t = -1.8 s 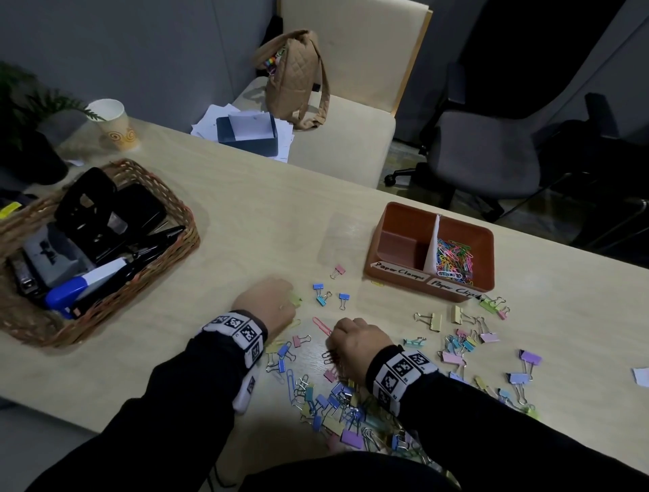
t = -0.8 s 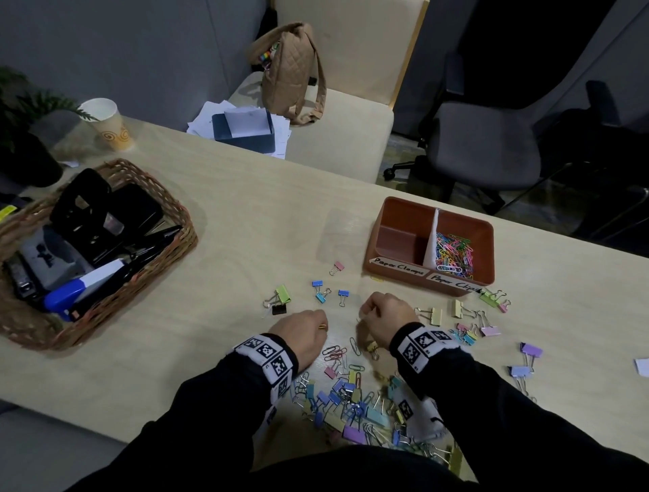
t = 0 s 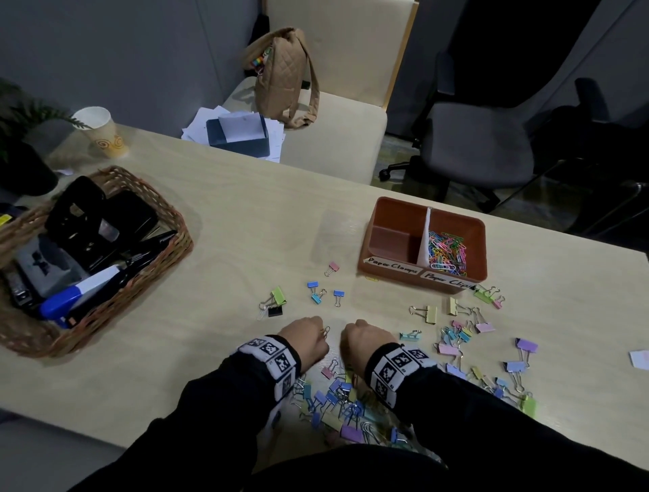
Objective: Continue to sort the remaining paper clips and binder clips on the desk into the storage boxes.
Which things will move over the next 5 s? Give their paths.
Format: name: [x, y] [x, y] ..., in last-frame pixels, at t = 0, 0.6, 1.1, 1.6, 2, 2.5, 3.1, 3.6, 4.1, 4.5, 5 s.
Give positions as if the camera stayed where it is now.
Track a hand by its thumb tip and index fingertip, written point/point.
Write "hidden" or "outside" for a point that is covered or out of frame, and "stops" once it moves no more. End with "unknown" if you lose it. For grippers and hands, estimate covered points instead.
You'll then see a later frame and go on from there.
bunch of colored paper clips: hidden hidden hidden hidden [475, 282] [489, 248] hidden hidden hidden hidden hidden
left hand: [321, 337]/[317, 334] [316, 329]/[314, 335] [329, 340]/[334, 333] [344, 315]/[340, 320] [424, 268]/[436, 268] [449, 244]/[464, 232] [342, 336]/[340, 335] [322, 352]/[328, 351] [332, 340]/[342, 334] [313, 338]/[321, 333] [325, 345]/[324, 341]
right hand: [351, 352]/[350, 336] [392, 337]/[369, 340] [356, 373]/[352, 362] [385, 325]/[389, 339] [475, 258]/[469, 263] [498, 230]/[477, 228] [367, 319]/[356, 309] [359, 340]/[355, 327] [381, 327]/[373, 276] [383, 324]/[377, 274] [377, 298]/[374, 300]

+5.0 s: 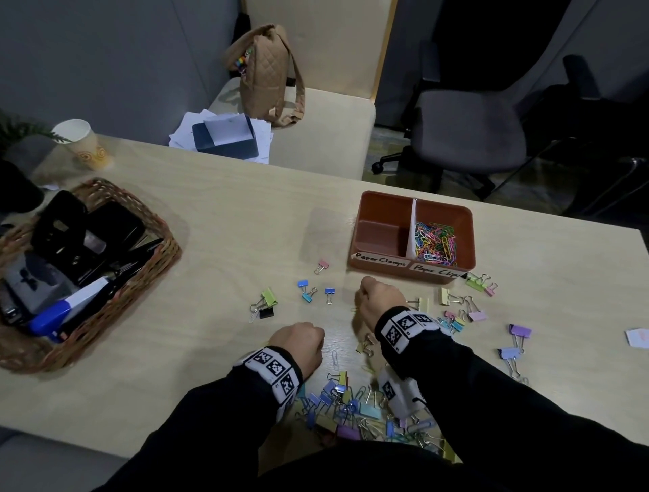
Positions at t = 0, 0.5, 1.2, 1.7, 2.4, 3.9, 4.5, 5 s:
left hand: [318, 343]/[317, 340] [312, 347]/[321, 342] [320, 343]/[332, 348] [333, 358]/[331, 353] [368, 369]/[369, 364] [305, 349]/[312, 344] [352, 314]/[351, 326] [423, 235]/[433, 224]
right hand: [367, 293]/[364, 296] [358, 327]/[358, 313] [365, 314]/[361, 303] [359, 339]/[357, 321] [412, 313]/[410, 318] [400, 376]/[397, 367] [414, 309]/[415, 324] [459, 243]/[451, 234]

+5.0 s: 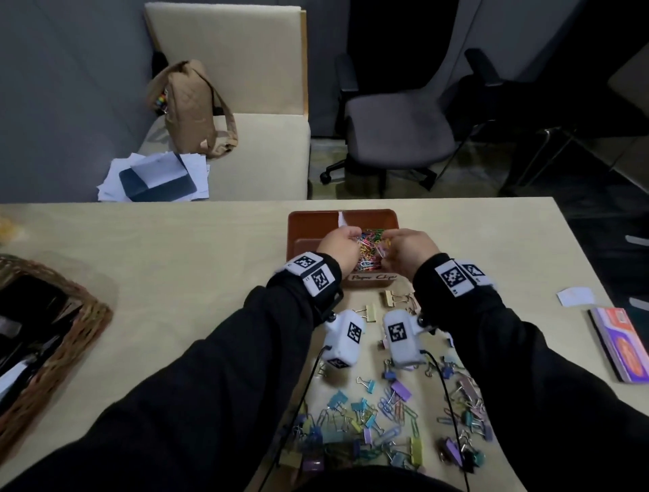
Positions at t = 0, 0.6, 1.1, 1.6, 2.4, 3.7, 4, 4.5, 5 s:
large purple binder clip: [313, 463] [313, 463] [313, 463] [307, 378] hidden [311, 367] stops
pale yellow binder clip: [291, 459] [291, 459] [295, 457] hidden hidden [302, 344] stops
left hand: [350, 246]/[360, 232] [320, 346]/[327, 341] [310, 487]/[317, 401] [282, 368]/[283, 326] [226, 412]/[232, 381] [216, 380]/[223, 371] [206, 387]/[207, 389] [196, 398]/[206, 406] [229, 406]/[226, 404]
right hand: [386, 246]/[379, 238] [354, 366]/[352, 363] outside/[325, 464] [330, 422]/[298, 390] [294, 407]/[275, 379] [299, 429]/[284, 413] [296, 410]/[277, 383] [268, 416]/[260, 407] [279, 435]/[272, 414]

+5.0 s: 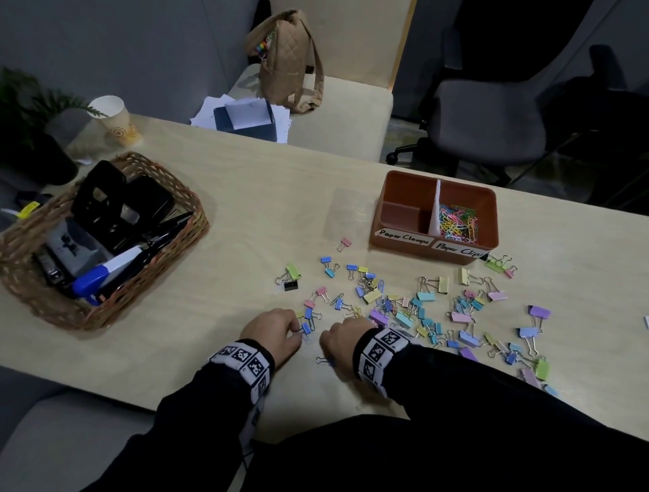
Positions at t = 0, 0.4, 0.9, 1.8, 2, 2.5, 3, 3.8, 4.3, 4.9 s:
small bunch of paper clips: hidden hidden hidden hidden [336, 328] hidden hidden [283, 281] hidden hidden
left hand: [301, 329]/[297, 328] [285, 314]/[287, 311] [297, 326]/[291, 330] [329, 325]/[330, 326] [332, 325]/[331, 318] [327, 324]/[323, 323] [318, 295]/[317, 298] [278, 281]/[279, 283] [295, 279]/[296, 295] [330, 284]/[340, 297]
right hand: [339, 366]/[334, 348] [342, 334]/[341, 329] [339, 345]/[327, 332] [349, 325]/[350, 323] [354, 310]/[359, 315] [345, 301]/[336, 297] [349, 287]/[357, 297] [393, 287]/[392, 291] [402, 301]/[391, 291] [384, 287]/[392, 284]

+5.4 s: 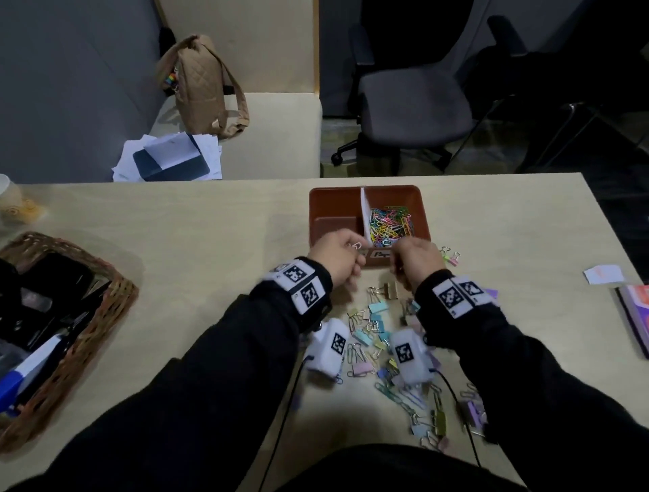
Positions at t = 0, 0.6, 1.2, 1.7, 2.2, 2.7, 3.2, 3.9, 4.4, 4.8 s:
large purple binder clip: [331, 347] [331, 347] [331, 347] [331, 347] [331, 347] [331, 347] [337, 352] [311, 341] [286, 340] [286, 340]
pink binder clip: [362, 367] [362, 367] [362, 367] [362, 367] [362, 367] [362, 367] [362, 367] [362, 367] [359, 375] [384, 318]
left hand: [350, 249]/[367, 248] [372, 268]/[381, 269] [365, 341]/[360, 329] [368, 348]/[370, 332] [380, 337]/[360, 315] [324, 327]/[319, 310] [345, 348]/[339, 334] [314, 335]/[314, 320] [322, 365]/[327, 357] [313, 336]/[321, 323]
right hand: [396, 248]/[388, 257] [397, 260]/[390, 254] [380, 345]/[380, 329] [402, 339]/[387, 336] [392, 330]/[386, 320] [376, 340]/[355, 329] [376, 341]/[368, 322] [379, 339]/[364, 348] [370, 376]/[369, 366] [373, 333]/[384, 313]

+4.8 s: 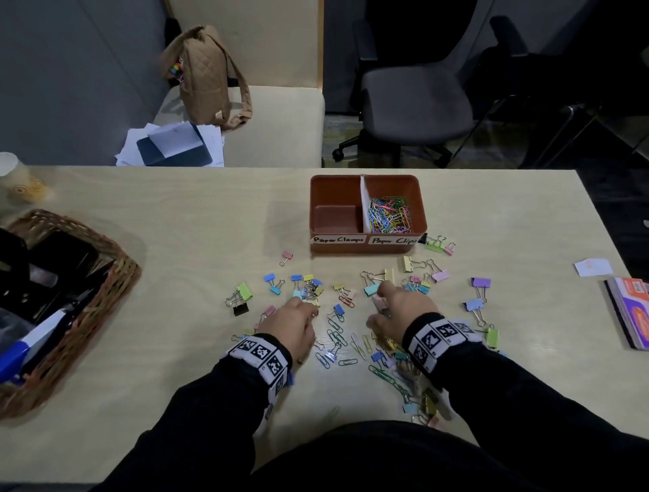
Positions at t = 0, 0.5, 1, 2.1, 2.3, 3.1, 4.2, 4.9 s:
light teal binder clip: [297, 293] [297, 293] hidden hidden [261, 298] [260, 306] stops
left hand: [310, 317]/[318, 305] [315, 329]/[316, 324] [310, 303]/[314, 277] [261, 303]/[278, 286] [253, 304]/[265, 287] [292, 336]/[293, 336] [284, 338]/[289, 337] [324, 348]/[325, 346]
right hand: [369, 316]/[379, 297] [338, 326]/[345, 316] [348, 345]/[344, 325] [343, 298]/[327, 298] [334, 288]/[327, 293] [339, 296]/[343, 307] [339, 358]/[340, 349] [355, 350]/[355, 350]

